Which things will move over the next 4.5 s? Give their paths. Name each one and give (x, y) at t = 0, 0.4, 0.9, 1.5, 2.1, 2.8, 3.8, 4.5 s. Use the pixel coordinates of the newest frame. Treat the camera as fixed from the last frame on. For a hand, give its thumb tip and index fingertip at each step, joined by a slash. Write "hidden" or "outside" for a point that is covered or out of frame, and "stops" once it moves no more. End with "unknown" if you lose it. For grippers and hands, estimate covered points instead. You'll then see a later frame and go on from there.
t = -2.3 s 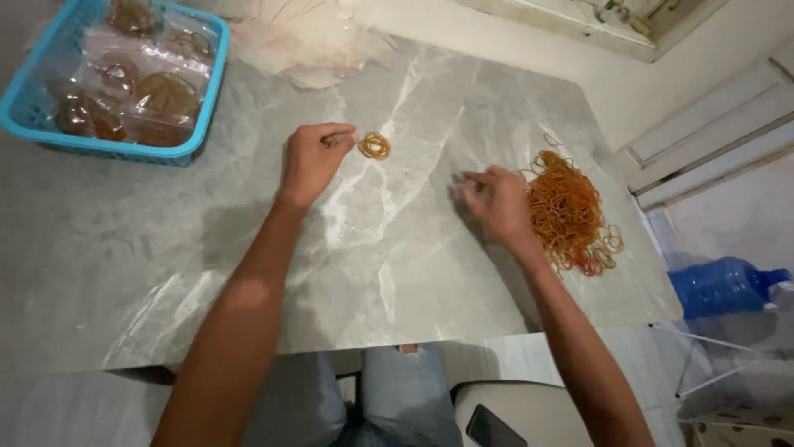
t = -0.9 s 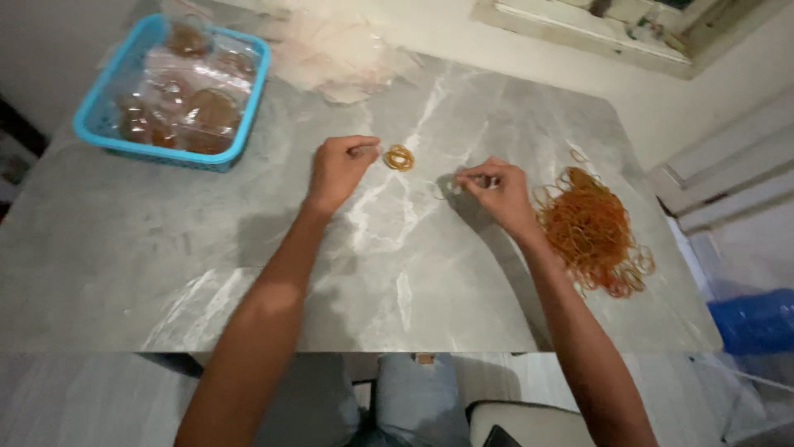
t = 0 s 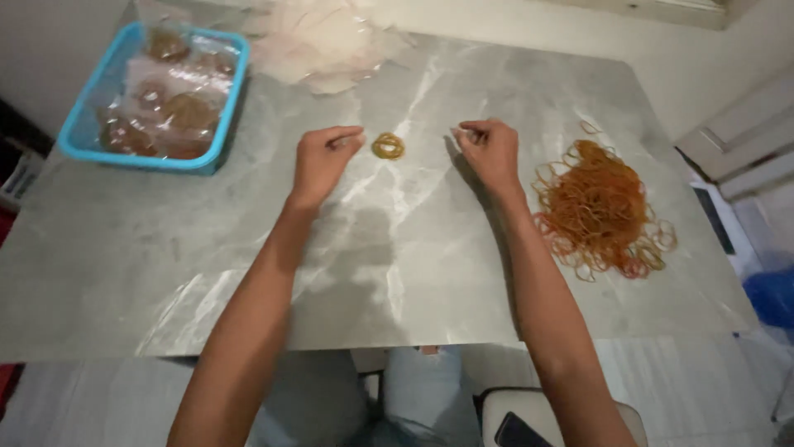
left hand: (361, 141)/(362, 128) (362, 139)/(362, 130) (363, 141)/(364, 130) (361, 140)/(361, 130) (364, 142)/(365, 132) (362, 141)/(363, 131) (348, 109)/(337, 83) (358, 70)/(360, 66)
right hand: (457, 131)/(461, 124) (549, 154)/(553, 156) (535, 130)/(539, 136) (404, 142)/(403, 137) (550, 144)/(556, 147) (482, 141)/(492, 143) (389, 147)/(392, 142) (395, 141)/(402, 123)

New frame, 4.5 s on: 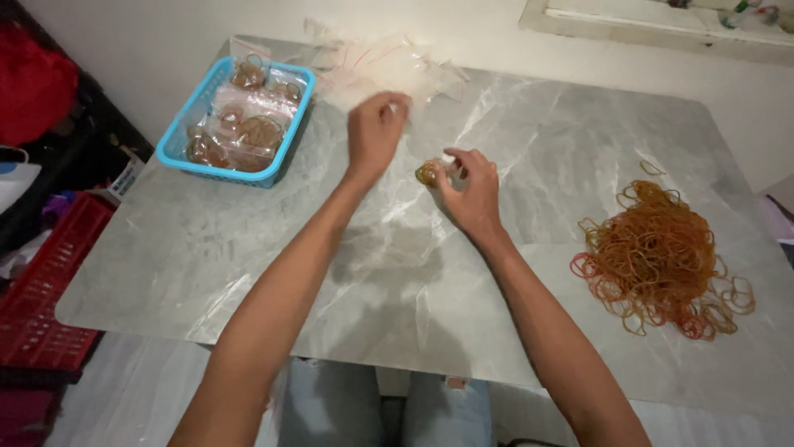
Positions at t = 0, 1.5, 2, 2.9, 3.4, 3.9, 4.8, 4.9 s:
small clear zip bag: (396, 112) (434, 166) (438, 177) (429, 171) (408, 160) (409, 167) (427, 178) (424, 178)
left hand: (406, 105)/(408, 101) (434, 176)/(439, 172) (438, 203)/(448, 141) (435, 191)/(435, 153) (422, 176)/(419, 143) (418, 183)/(419, 148) (435, 197)/(439, 158) (434, 196)/(435, 157)
right hand: (435, 170)/(443, 154) (441, 166)/(440, 160) (445, 171)/(443, 164) (440, 166)/(444, 156) (454, 192)/(457, 168) (454, 193)/(460, 193) (439, 185)/(438, 182) (435, 179)/(431, 184)

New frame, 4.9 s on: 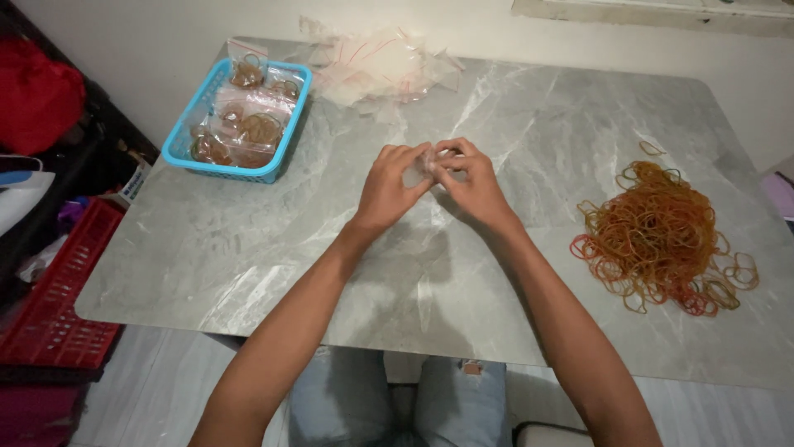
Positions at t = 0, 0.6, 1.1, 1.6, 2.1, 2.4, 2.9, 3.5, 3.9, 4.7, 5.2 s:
small clear zip bag: (421, 168) (404, 153) (404, 153) (409, 156) (418, 165) (420, 168) (423, 176) (421, 169) stops
green rubber band: hidden hidden hidden (440, 151) (431, 156) (427, 162) hidden hidden hidden hidden hidden
left hand: (431, 185)/(430, 147) (424, 158)/(413, 129) (422, 164)/(411, 131) (421, 171)/(416, 136) (428, 181)/(428, 143) (430, 185)/(432, 148) (435, 191)/(443, 155) (430, 184)/(430, 147) stops
right hand: (431, 167)/(427, 173) (453, 158)/(446, 147) (442, 174)/(443, 173) (451, 153)/(452, 150) (434, 157)/(436, 154) (432, 171)/(427, 170) (420, 171)/(427, 189) (422, 171)/(430, 176) (414, 177)/(421, 174) (415, 176)/(423, 180) (412, 176)/(419, 167)

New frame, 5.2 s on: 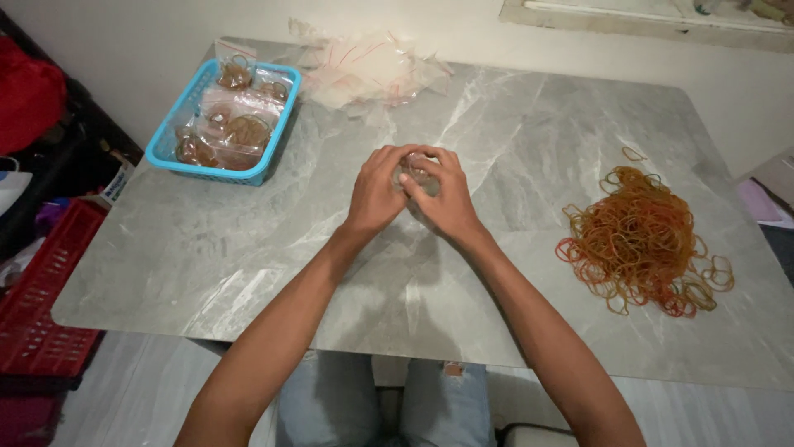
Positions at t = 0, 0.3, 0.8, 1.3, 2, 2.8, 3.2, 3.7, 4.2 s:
small clear zip bag: (409, 170) (413, 176) (408, 178) (402, 177) (407, 172) (413, 172) (383, 153) (388, 156) (402, 164)
yellow-green rubber band: hidden hidden hidden hidden hidden hidden hidden (430, 174) (444, 153)
left hand: (416, 184)/(420, 148) (415, 187)/(427, 155) (422, 184)/(425, 158) (416, 188)/(420, 157) (421, 188)/(422, 157) (421, 188)/(422, 154) (404, 163)/(388, 130) (406, 168)/(396, 136) (404, 180)/(406, 145)
right hand: (401, 179)/(407, 170) (405, 184)/(409, 186) (406, 176)/(409, 168) (407, 171)/(410, 167) (420, 163)/(416, 167) (425, 167)/(416, 156) (423, 181)/(430, 166) (436, 182)/(435, 181) (450, 151)/(453, 151)

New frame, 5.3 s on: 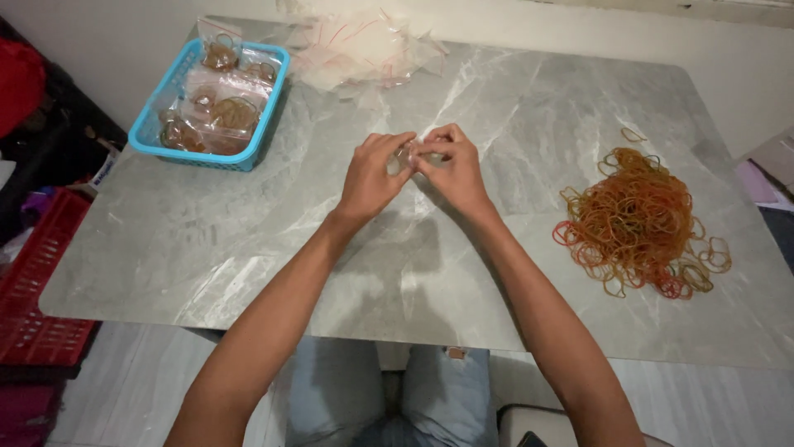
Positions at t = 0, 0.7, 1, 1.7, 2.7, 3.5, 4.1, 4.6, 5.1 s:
small clear zip bag: (403, 156) (406, 164) (403, 155) (381, 140) (392, 145) (394, 152) (396, 152) (403, 159) (401, 160)
dark green rubber band: hidden hidden hidden (416, 156) (429, 128) (408, 144) (408, 155) hidden hidden
left hand: (413, 171)/(417, 139) (418, 182)/(423, 153) (420, 165)/(417, 139) (400, 145)/(392, 120) (408, 157)/(398, 128) (407, 165)/(408, 132) (408, 163)/(405, 134) (412, 173)/(416, 143) (413, 177)/(416, 144)
right hand: (414, 162)/(412, 152) (412, 150)/(405, 168) (463, 116)/(426, 134) (421, 168)/(419, 163) (438, 125)/(435, 131) (411, 151)/(402, 159) (420, 142)/(420, 151) (402, 164)/(409, 170) (411, 150)/(413, 167)

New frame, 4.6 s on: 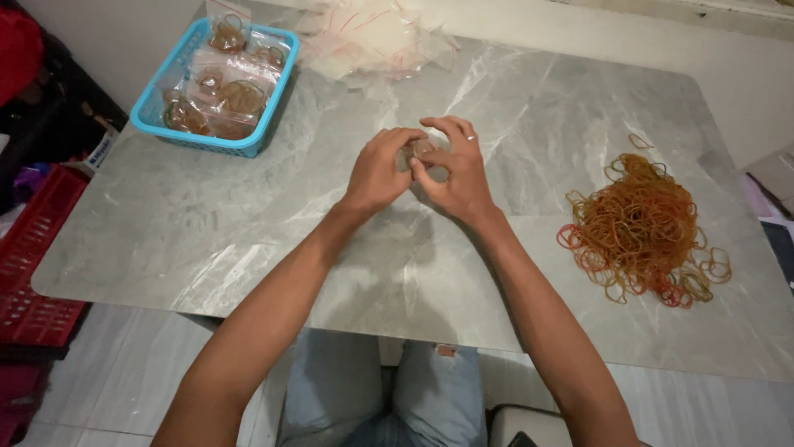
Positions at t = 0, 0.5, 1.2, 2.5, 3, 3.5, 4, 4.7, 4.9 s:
small clear zip bag: (412, 154) (410, 155) (412, 152) (398, 142) (397, 140) (412, 151) (416, 155) stops
orange-brown rubber band: hidden hidden hidden (429, 154) (444, 144) (431, 141) (427, 143) (419, 151) (420, 151)
left hand: (419, 169)/(426, 139) (420, 173)/(426, 139) (418, 172)/(421, 133) (418, 155)/(408, 120) (415, 155)/(405, 119) (422, 162)/(414, 126) (424, 169)/(420, 134) (422, 176)/(424, 136) (423, 178)/(426, 140)
right hand: (411, 158)/(418, 165) (421, 145)/(422, 162) (426, 148)/(425, 151) (440, 164)/(435, 157) (449, 142)/(451, 137) (443, 138)/(444, 130) (434, 138)/(433, 134) (421, 157)/(420, 151) (420, 150)/(418, 154)

